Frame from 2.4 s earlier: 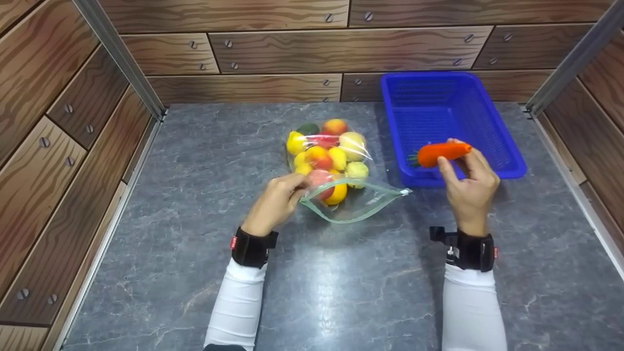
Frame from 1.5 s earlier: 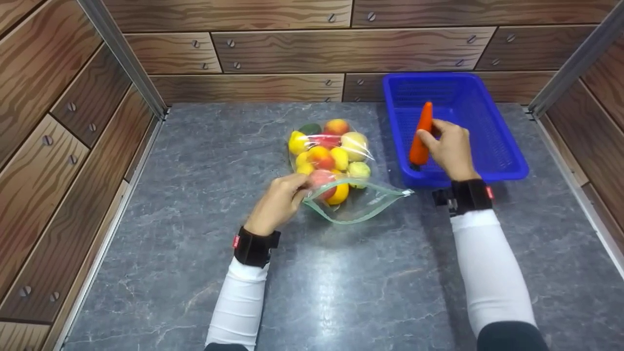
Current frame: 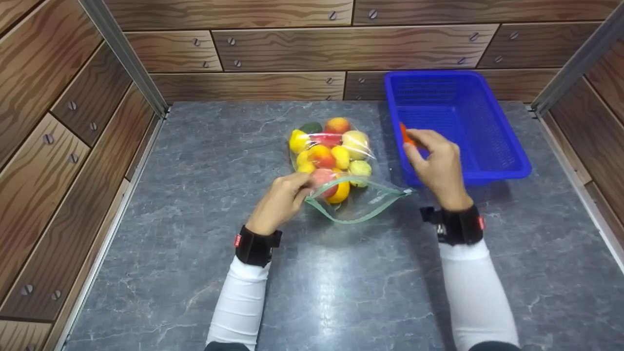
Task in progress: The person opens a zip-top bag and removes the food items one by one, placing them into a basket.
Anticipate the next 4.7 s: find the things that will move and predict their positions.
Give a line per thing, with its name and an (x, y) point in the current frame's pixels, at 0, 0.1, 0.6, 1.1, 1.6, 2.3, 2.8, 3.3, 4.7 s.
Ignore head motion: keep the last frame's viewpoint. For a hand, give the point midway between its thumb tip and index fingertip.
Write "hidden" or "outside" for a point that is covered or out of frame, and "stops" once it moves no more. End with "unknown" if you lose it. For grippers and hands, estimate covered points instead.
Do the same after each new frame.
pinkish red apple: (324, 182) (324, 182) (324, 182) (324, 182) (324, 182) (323, 183) (325, 188) (329, 198) (348, 202)
right hand: (412, 145) (410, 150) (381, 187) (361, 205) (351, 201) (337, 194) (341, 196) (336, 203) (357, 210)

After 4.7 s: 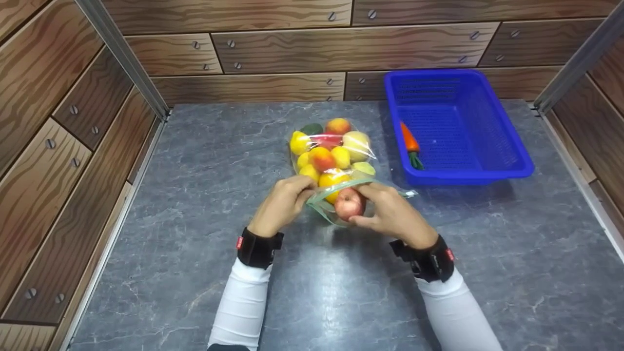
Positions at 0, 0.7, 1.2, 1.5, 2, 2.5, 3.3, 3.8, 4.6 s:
pinkish red apple: (349, 204) (373, 202) (382, 196) (394, 178) (415, 160) (435, 156) (434, 152) (429, 157) (440, 164)
right hand: (358, 211) (380, 207) (391, 200) (405, 183) (427, 165) (445, 160) (441, 159) (435, 164) (433, 157)

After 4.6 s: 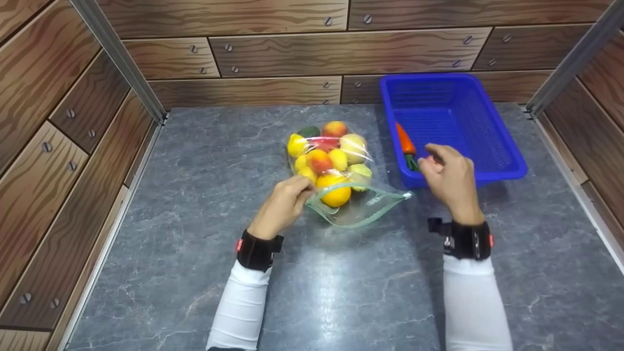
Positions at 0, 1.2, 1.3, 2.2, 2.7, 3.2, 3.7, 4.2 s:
bumpy pale green fruit: (359, 176) (359, 176) (359, 176) (356, 177) (357, 178) (356, 181) (358, 190) (358, 197)
right hand: (429, 159) (354, 212) (354, 208) (361, 195) (364, 188) (365, 192) (366, 195) (365, 203)

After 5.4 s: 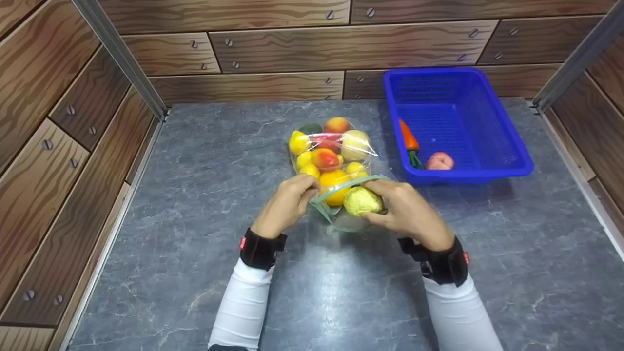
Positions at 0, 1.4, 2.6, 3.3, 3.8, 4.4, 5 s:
bumpy pale green fruit: (363, 202) (400, 179) (430, 134) (430, 133) (428, 140) (431, 146) (434, 146)
right hand: (369, 204) (409, 183) (438, 139) (435, 140) (434, 146) (440, 156) (433, 135)

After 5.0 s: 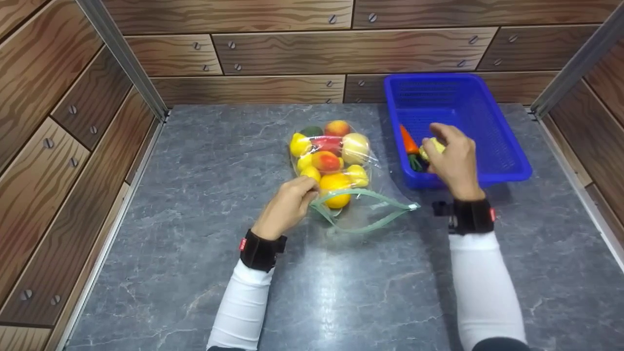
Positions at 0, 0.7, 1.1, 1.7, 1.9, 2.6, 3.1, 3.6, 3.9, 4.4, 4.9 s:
large round orange: (335, 191) (335, 191) (335, 191) (335, 191) (335, 191) (337, 187) (338, 187) (338, 198) (343, 205) (349, 212) (349, 215)
right hand: (433, 140) (383, 190) (363, 220) (350, 216) (350, 210) (343, 201) (349, 205) (346, 209) (350, 210) (355, 213) (357, 217)

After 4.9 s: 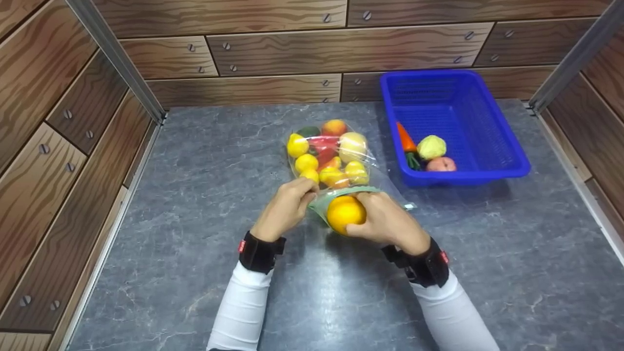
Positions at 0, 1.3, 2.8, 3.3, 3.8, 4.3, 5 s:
large round orange: (346, 214) (347, 221) (410, 163) (449, 135) (469, 143) (471, 154) (462, 162)
right hand: (355, 217) (356, 219) (427, 166) (459, 139) (478, 146) (476, 160) (475, 159)

